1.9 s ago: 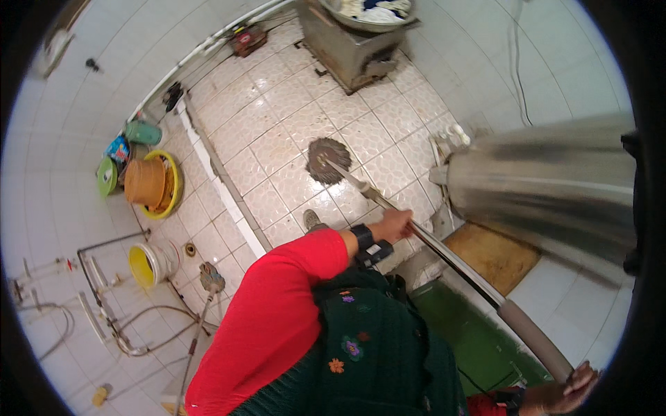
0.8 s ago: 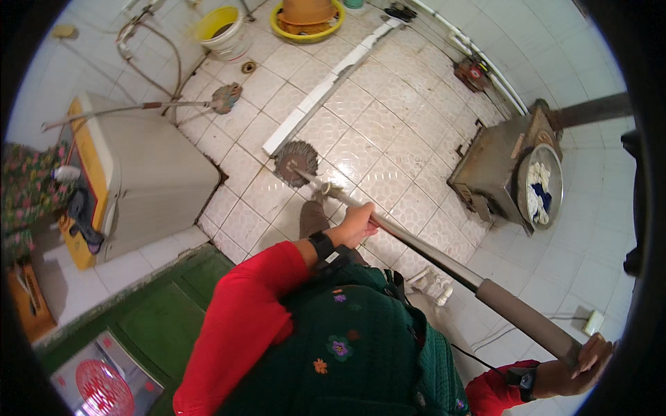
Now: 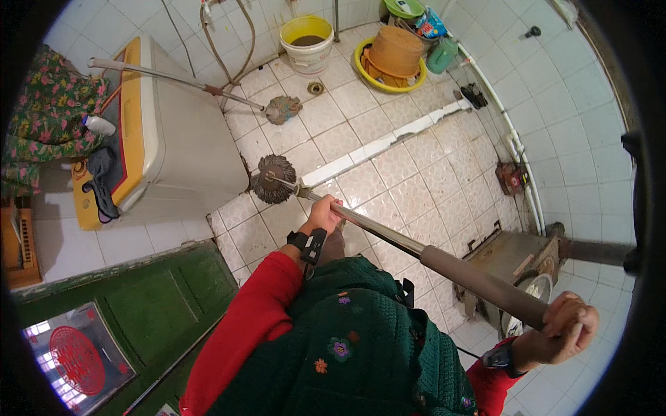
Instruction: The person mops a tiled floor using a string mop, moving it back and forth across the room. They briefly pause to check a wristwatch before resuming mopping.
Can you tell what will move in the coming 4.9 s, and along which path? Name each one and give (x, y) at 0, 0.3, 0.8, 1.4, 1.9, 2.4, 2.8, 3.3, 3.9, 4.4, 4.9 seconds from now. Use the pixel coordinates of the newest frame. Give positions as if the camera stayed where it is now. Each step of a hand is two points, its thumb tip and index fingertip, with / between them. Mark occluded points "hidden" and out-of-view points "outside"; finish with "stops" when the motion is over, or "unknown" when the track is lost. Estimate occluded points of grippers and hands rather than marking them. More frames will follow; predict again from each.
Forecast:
string mop with brown foam grip: (349, 215) (347, 156) (455, 141) (486, 119) (388, 119) (335, 131) (273, 108) (258, 82) (152, 114) (188, 148) (188, 148)
left hand: (334, 198)/(333, 199) (335, 158)/(335, 160) (424, 146)/(426, 152) (461, 129)/(460, 132) (378, 131)/(379, 139) (320, 128)/(324, 135) (298, 112)/(300, 117) (338, 77)/(330, 55) (175, 131)/(180, 120) (233, 116)/(254, 99) (344, 151)/(354, 143)
right hand: (581, 320)/(580, 306) (584, 237)/(581, 221) unknown

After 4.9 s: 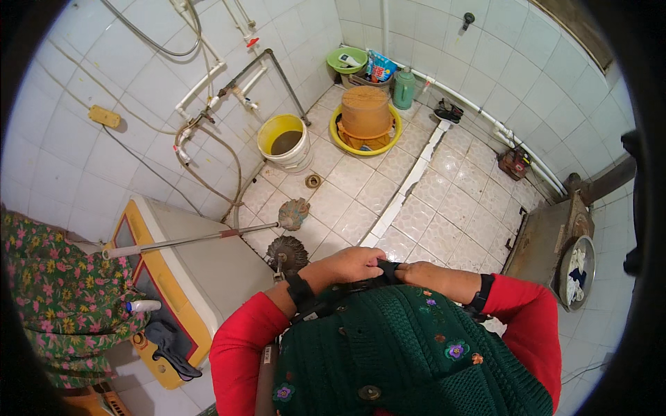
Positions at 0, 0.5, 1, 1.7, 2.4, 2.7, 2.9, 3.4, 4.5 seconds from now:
silver wristwatch with white dial: hidden hidden hidden hidden (375, 207) (375, 203) (373, 208) (357, 206) (350, 216)
left hand: (379, 275)/(382, 260) (370, 255)/(377, 240) (366, 255)/(376, 250) (367, 253)/(373, 248) (362, 222)/(361, 205) (356, 227)/(357, 211) (360, 226)/(366, 215) (352, 218)/(350, 208) (347, 208)/(351, 197)
right hand: (401, 284)/(396, 278) (380, 273)/(372, 270) (391, 269)/(387, 265) (397, 264)/(388, 257) (389, 220)/(375, 186) (391, 208)/(378, 173) (385, 206)/(371, 181) (375, 210)/(365, 196) (366, 234)/(361, 223)

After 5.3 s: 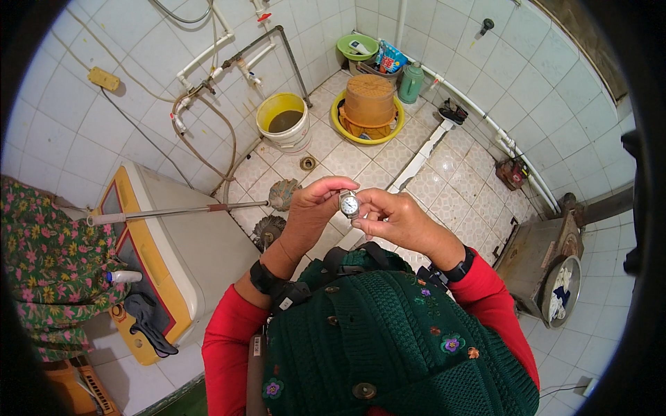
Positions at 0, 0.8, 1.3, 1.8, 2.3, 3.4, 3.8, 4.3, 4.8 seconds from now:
string mop with brown foam grip: (256, 345) (256, 345) (256, 345) (256, 345) (256, 345) (198, 316) (199, 324) (157, 299) (168, 233)
silver wristwatch with white dial: (349, 205) (345, 201) (348, 200) (344, 195) (365, 207) hidden hidden hidden hidden
left hand: (348, 195)/(354, 187) (344, 193)/(349, 182) (345, 193)/(353, 180) (343, 190)/(349, 178) (356, 207)/(366, 197) outside outside/(253, 393) (168, 300)/(155, 287) (183, 221)/(166, 194)
right hand: (359, 225)/(354, 206) (356, 220)/(351, 202) (359, 219)/(358, 206) (360, 215)/(358, 190) (356, 218)/(342, 182) (376, 241)/(370, 240) (366, 241)/(365, 241) (376, 226)/(376, 221) (386, 236)/(379, 223)

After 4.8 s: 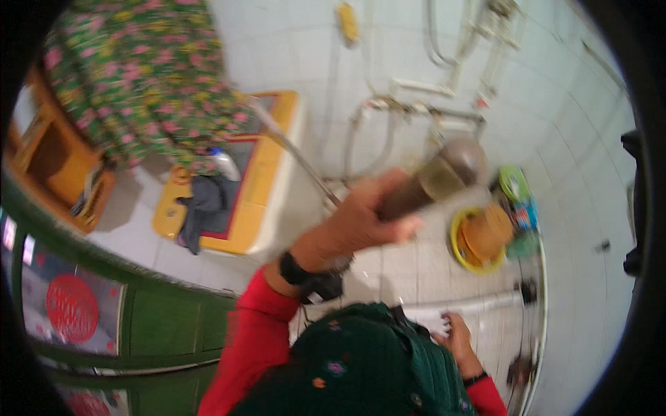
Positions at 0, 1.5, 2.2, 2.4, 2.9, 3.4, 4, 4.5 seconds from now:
string mop with brown foam grip: (383, 211) (430, 348) (476, 376) (476, 359) (492, 302) (516, 301) (535, 288) (532, 295)
left hand: (418, 224)/(419, 193) (411, 338)/(413, 334) (462, 369)/(465, 365) (462, 347)/(464, 345) (476, 295)/(478, 291) (500, 306)/(499, 301) (517, 296)/(521, 295) (524, 305)/(529, 299)

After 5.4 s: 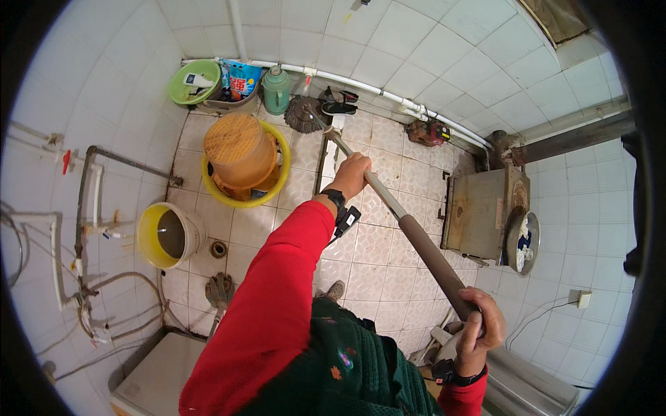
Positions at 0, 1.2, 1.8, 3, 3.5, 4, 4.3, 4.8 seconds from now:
string mop with brown foam grip: (375, 183) (391, 325) (305, 311) (162, 224) (211, 169) (202, 175) (180, 227) (247, 342)
left hand: (373, 174)/(366, 171) (373, 291)/(371, 290) (301, 257)/(294, 262) (213, 167)/(204, 172) (237, 153)/(231, 150) (233, 161)/(223, 157) (218, 193)/(206, 191) (266, 262)/(254, 268)
right hand: (478, 310)/(480, 296) (561, 366)/(561, 356) (520, 392)/(514, 386) outside (301, 218)/(277, 219) (297, 184)/(273, 174) (247, 321)/(214, 295) outside

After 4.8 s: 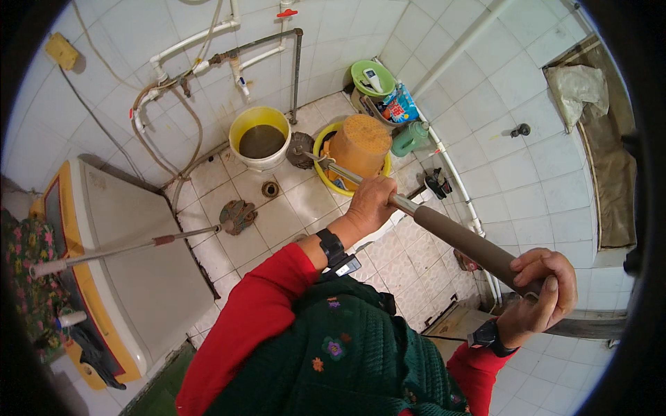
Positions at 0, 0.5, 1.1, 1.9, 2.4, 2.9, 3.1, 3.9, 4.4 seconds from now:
string mop with brown foam grip: (401, 203) (411, 287) (373, 308) (340, 271) (289, 210) (260, 220) (244, 225) (313, 242) (376, 295)
left hand: (398, 197)/(391, 191) (400, 268)/(400, 262) (365, 277)/(359, 277) (335, 256)/(334, 253) (296, 210)/(295, 207) (268, 219)/(266, 215) (250, 223)/(247, 220) (310, 226)/(310, 225) (366, 272)/(364, 271)
right hand: (554, 277)/(547, 252) (549, 375)/(556, 357) (504, 401)/(504, 392) (514, 373)/(510, 369) (449, 299)/(443, 300) (448, 264)/(437, 261) (410, 248)/(400, 253) (477, 319)/(468, 313) (511, 373)/(508, 366)

